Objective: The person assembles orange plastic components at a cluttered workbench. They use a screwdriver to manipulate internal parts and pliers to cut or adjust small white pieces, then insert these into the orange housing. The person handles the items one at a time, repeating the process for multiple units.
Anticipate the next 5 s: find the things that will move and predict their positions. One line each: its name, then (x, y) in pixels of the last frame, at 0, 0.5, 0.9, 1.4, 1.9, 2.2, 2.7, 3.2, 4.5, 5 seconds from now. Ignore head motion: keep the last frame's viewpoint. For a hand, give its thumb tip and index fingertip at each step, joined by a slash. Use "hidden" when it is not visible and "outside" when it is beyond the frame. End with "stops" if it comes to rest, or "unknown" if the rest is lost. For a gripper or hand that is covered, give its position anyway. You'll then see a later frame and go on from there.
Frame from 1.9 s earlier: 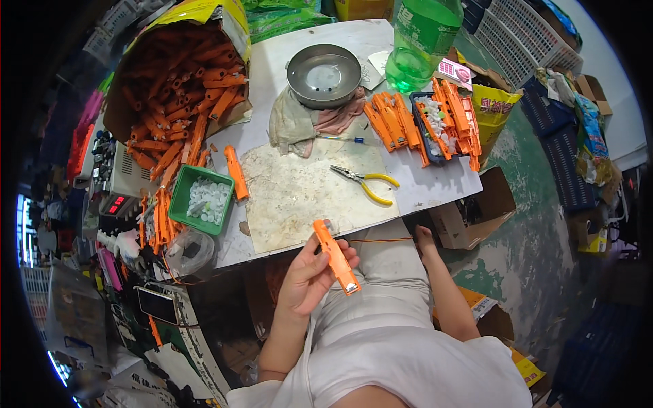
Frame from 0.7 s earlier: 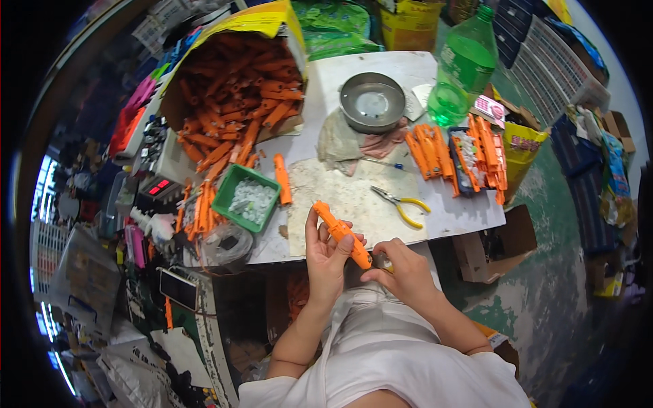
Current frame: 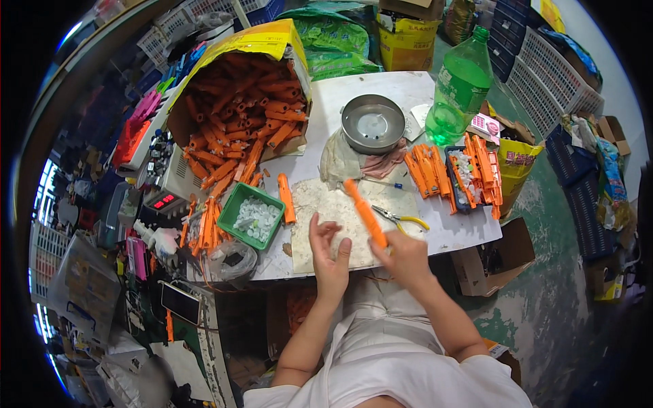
orange plastic housing: (365, 213) (388, 160) (386, 160) (378, 153) (269, 343) hidden hidden hidden hidden hidden
orange plastic housing with motor: (287, 198) (287, 198) (287, 198) (287, 198) (287, 198) (282, 178) (333, 207) (338, 214) (360, 253) (352, 268)
blue-handled screwdriver: (389, 184) (389, 184) (389, 184) (389, 184) (389, 184) (389, 184) (389, 184) (389, 184) (386, 182) (386, 245)
power test plug with wire: (386, 251) (402, 192) (401, 191) (405, 186) (375, 256) (352, 301) (364, 241) (367, 246) hidden hidden
left hand: (348, 238)/(317, 215) (339, 234)/(331, 220) (341, 235)/(338, 225) (345, 234)/(344, 224) (334, 227)/(330, 216) (290, 188)/(286, 172) (337, 209)/(303, 179) (349, 222)/(320, 197) (368, 266)/(364, 240) (356, 278)/(356, 251)
right hand: (371, 243)/(384, 240) (387, 185)/(401, 192) (387, 185)/(401, 191) (386, 182)/(389, 183) (304, 333)/(312, 314) (333, 313)/(351, 302) (342, 246)/(363, 236) (352, 245)/(366, 241) (401, 189)/(402, 181) (395, 251)/(393, 247)

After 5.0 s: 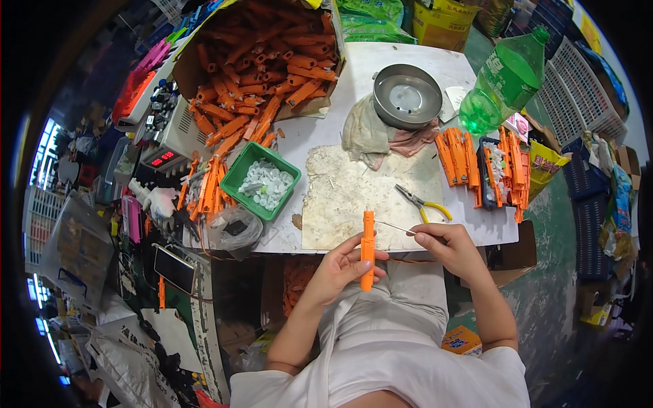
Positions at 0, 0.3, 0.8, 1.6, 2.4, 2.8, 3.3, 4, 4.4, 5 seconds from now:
orange plastic housing with motor: (367, 251) (366, 259) (369, 249) (369, 242) (378, 257) (364, 250) (345, 230) (355, 234) (361, 236) (360, 225)
blue-handled screwdriver: (408, 232) (410, 235) (409, 243) (408, 266) (440, 227) (409, 209) (388, 235) (398, 244) stops
left hand: (371, 263)/(372, 232) (371, 272)/(376, 243) (374, 262)/(373, 232) (374, 255)/(373, 224) (377, 262)/(383, 243) (373, 265)/(366, 232) (356, 243)/(347, 209) (359, 249)/(359, 219) (361, 250)/(364, 222) (360, 242)/(363, 214)
right hand: (416, 239)/(413, 234) (420, 242)/(412, 239) (421, 250)/(414, 243) (419, 273)/(414, 263) (419, 241)/(417, 222) (395, 222)/(388, 218) (401, 249)/(395, 227) (414, 256)/(405, 240) stops

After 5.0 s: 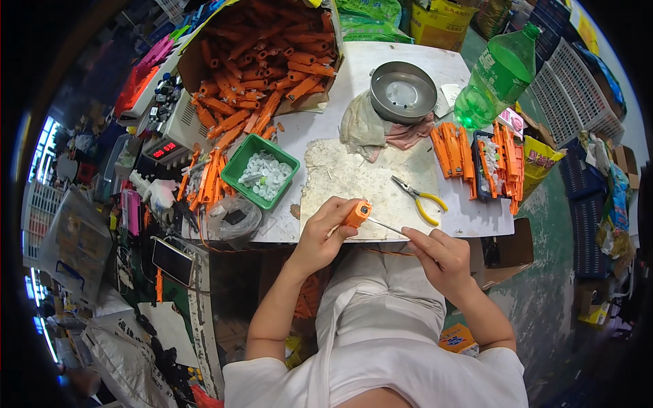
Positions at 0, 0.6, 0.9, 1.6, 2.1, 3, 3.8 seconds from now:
orange plastic housing with motor: (358, 213) (363, 216) (354, 210) (364, 219) (368, 230) (368, 223) (366, 221)
blue-handled screwdriver: (398, 232) (401, 232) (404, 228) (400, 229) (407, 237) (401, 249) (399, 251)
left hand: (358, 230)/(361, 203) (353, 231)/(367, 204) (362, 211)/(356, 185) (370, 225)/(364, 190) (374, 237)/(367, 202) (375, 228)/(372, 207) (373, 226)/(373, 208)
right hand: (410, 247)/(406, 228) (411, 246)/(407, 230) (411, 237)/(405, 224) (413, 232)/(402, 233) (416, 238)/(404, 239) (413, 251)/(402, 254) (409, 255)/(400, 258)

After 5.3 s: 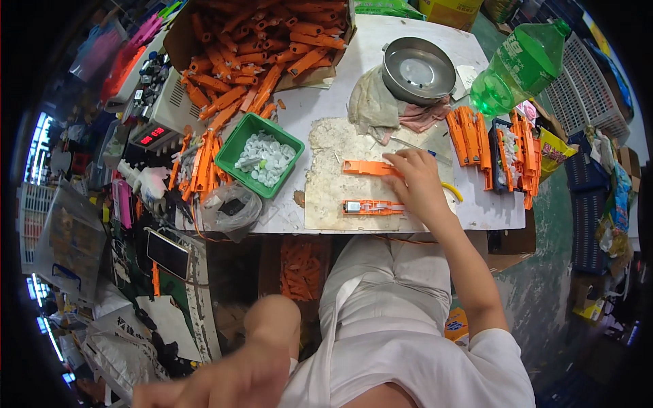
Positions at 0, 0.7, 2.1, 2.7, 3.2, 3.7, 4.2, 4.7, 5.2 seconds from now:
small white plastic gear: hidden hidden hidden (393, 231) (491, 196) hidden hidden hidden hidden
thin metal axle pin: hidden hidden hidden hidden (521, 238) (496, 229) (469, 220) (449, 227) (431, 228)
left hand: outside outside (358, 211)/(360, 200) (386, 230)/(389, 222) (496, 200)/(500, 192) (505, 185)/(505, 171) (246, 166)/(240, 161) (247, 163)/(245, 162) (292, 170)/(286, 169)
right hand: (387, 180)/(388, 161) (385, 218)/(389, 203) (368, 221)/(373, 203) (394, 236)/(401, 227) (522, 238)/(519, 239) (513, 242)/(510, 241) (476, 216)/(473, 218) (453, 225)/(452, 228) (430, 232)/(431, 228)

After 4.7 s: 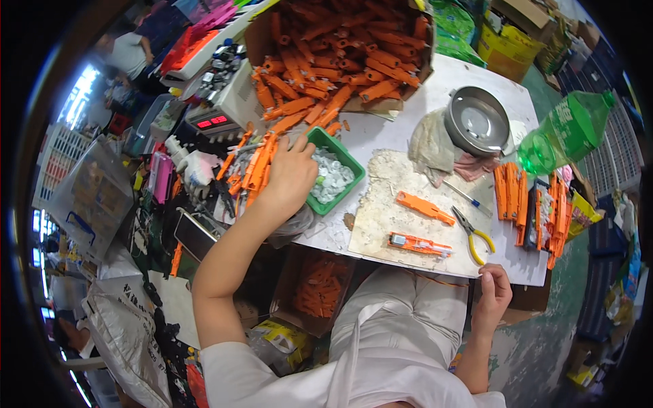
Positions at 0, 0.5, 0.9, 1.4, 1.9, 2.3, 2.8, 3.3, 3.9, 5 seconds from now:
orange plastic housing with motor: (419, 245) (419, 245) (419, 245) (419, 245) (419, 245) (419, 245) (419, 245) (406, 241) (410, 244) (416, 245)
small white plastic gear: hidden (359, 188) (438, 269) (437, 268) (434, 272) (431, 266) (416, 243) hidden hidden hidden
thin metal axle pin: (480, 274) (465, 273) (447, 268) (444, 266) hidden hidden hidden hidden hidden hidden
left hand: (304, 174)/(301, 172) (353, 193)/(348, 191) (428, 264)/(437, 263) (427, 261)/(435, 263) (424, 272)/(435, 274) (416, 268)/(427, 271) (403, 264)/(401, 251) (405, 275)/(405, 249) (402, 269)/(404, 249) (401, 271)/(404, 249)
right hand: (484, 273)/(482, 275) (463, 276)/(465, 273) (447, 269)/(454, 265) (442, 267)/(449, 263) (441, 270)/(440, 264) (435, 268)/(437, 260) (419, 247)/(423, 240) (414, 245)/(417, 237) (415, 232)/(418, 225) (419, 220)/(421, 202)

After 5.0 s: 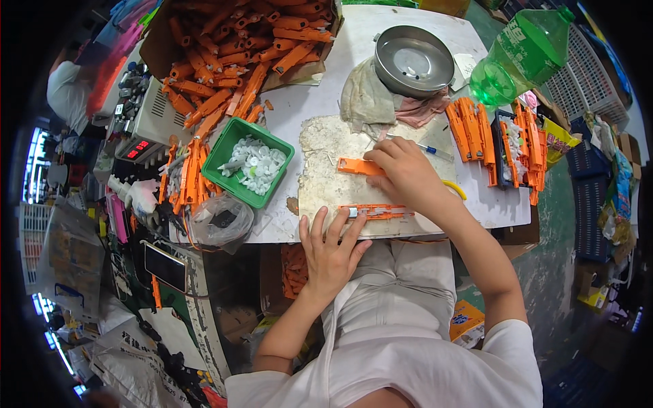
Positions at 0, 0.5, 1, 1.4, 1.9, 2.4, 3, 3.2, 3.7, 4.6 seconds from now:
orange plastic housing with motor: (373, 212) (368, 215) (372, 214) (376, 218) (372, 215) (393, 223) (416, 273) (416, 271) (381, 257) (384, 240)
orange housing cover half: (365, 167) (368, 212) (372, 211) (374, 212) (369, 212) hidden hidden hidden hidden hidden
power test plug with wire: hidden hidden hidden hidden hidden hidden hidden hidden (463, 249) (483, 257)
left hand: (367, 242)/(363, 219) (344, 230)/(322, 198) (353, 220)/(352, 209) (354, 226)/(355, 212) (351, 217)/(353, 208) (369, 238)/(364, 223) (419, 276)/(427, 266) (420, 277)/(424, 268) (382, 279)/(398, 252) (392, 255)/(392, 231)
right hand: (372, 183)/(368, 164) (382, 226)/(376, 206) (387, 223)/(384, 201) (407, 218)/(416, 210) (379, 221)/(391, 195) (417, 234)/(420, 214) (448, 259)/(431, 262) (442, 261)/(425, 263) (476, 236)/(468, 230) (469, 257)/(476, 247)

